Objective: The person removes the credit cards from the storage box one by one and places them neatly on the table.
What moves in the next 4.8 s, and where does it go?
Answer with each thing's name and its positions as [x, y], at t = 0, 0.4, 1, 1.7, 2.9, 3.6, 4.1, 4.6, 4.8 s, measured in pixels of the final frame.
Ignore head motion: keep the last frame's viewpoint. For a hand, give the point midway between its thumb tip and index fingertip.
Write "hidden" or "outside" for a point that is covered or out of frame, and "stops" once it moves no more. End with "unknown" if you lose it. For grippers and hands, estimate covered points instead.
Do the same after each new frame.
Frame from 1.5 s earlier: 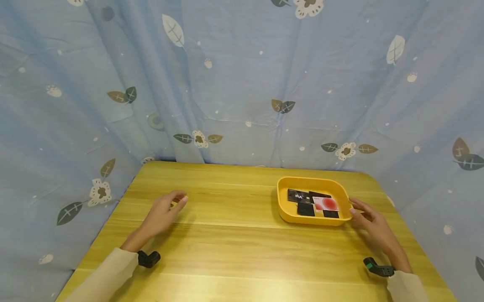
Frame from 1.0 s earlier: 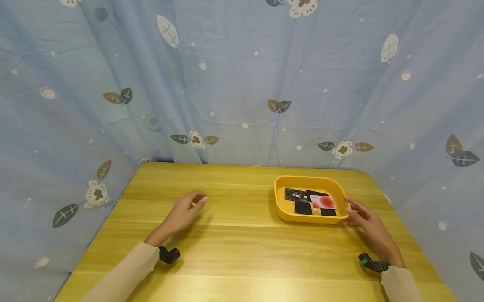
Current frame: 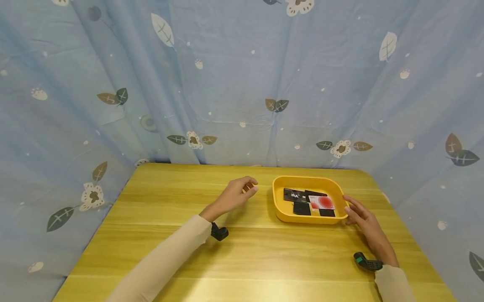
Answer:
left hand: [256, 187] [280, 185] [302, 190] [311, 195] [310, 203] [313, 205] [315, 201] [316, 197] [316, 195]

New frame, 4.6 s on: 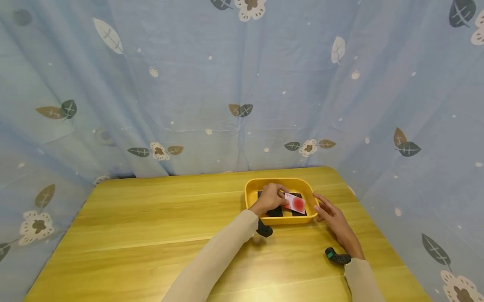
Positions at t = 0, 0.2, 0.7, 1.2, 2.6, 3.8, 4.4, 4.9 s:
red and white card: [294, 203] [293, 199] [288, 195] [281, 193] [233, 191] [173, 197] [156, 203] [150, 204]
left hand: [287, 198] [286, 196] [280, 190] [273, 189] [224, 184] [163, 191] [145, 197] [139, 200]

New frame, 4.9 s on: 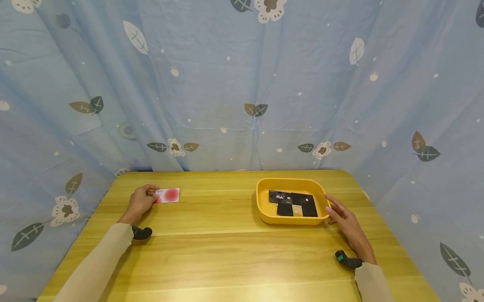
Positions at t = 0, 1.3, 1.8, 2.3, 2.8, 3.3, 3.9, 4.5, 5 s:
left hand: [156, 193] [176, 183] [201, 180] [224, 182] [245, 182] [264, 185] [283, 193] [282, 196] [278, 202]

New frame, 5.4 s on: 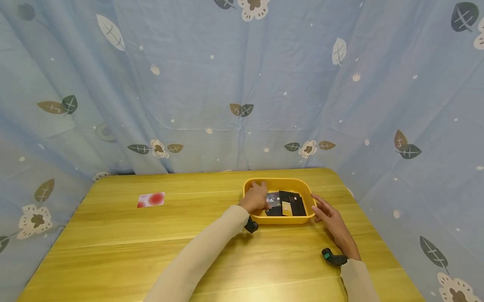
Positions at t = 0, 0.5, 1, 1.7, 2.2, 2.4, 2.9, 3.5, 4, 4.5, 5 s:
black VIP card: [271, 200] [272, 196] [272, 193] [270, 188] [265, 187] [261, 186] [250, 185] [231, 187] [214, 187] [199, 190] [185, 194]
left hand: [265, 198] [268, 190] [267, 187] [263, 182] [257, 181] [254, 180] [241, 179] [223, 179] [205, 181] [191, 183] [176, 188]

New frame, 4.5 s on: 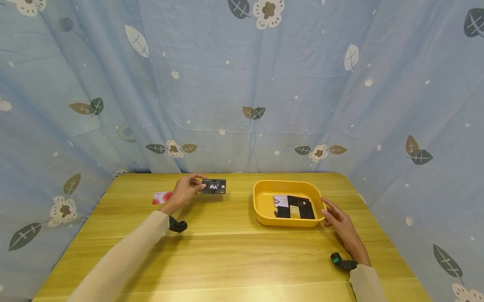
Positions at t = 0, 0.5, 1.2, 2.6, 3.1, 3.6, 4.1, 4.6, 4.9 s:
black VIP card: [213, 186] [199, 190] [192, 194] stops
left hand: [203, 182] [189, 186] [182, 191] [188, 186] [214, 182] [241, 183] [267, 185] [289, 191] [298, 196]

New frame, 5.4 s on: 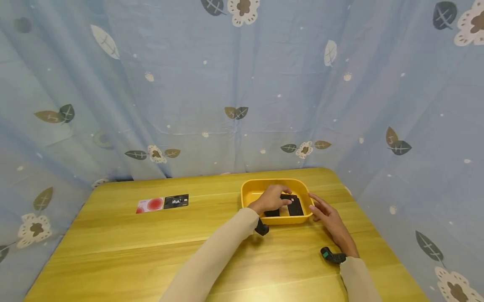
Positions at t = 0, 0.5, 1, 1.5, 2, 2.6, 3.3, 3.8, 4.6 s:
plain black card: [296, 208] [295, 208] [293, 209] [294, 209] [292, 209] [291, 209] [290, 205] [289, 199] [281, 196]
left hand: [290, 198] [290, 205] [289, 206] [288, 205] [287, 209] [285, 204] [284, 199] [281, 194] [272, 190]

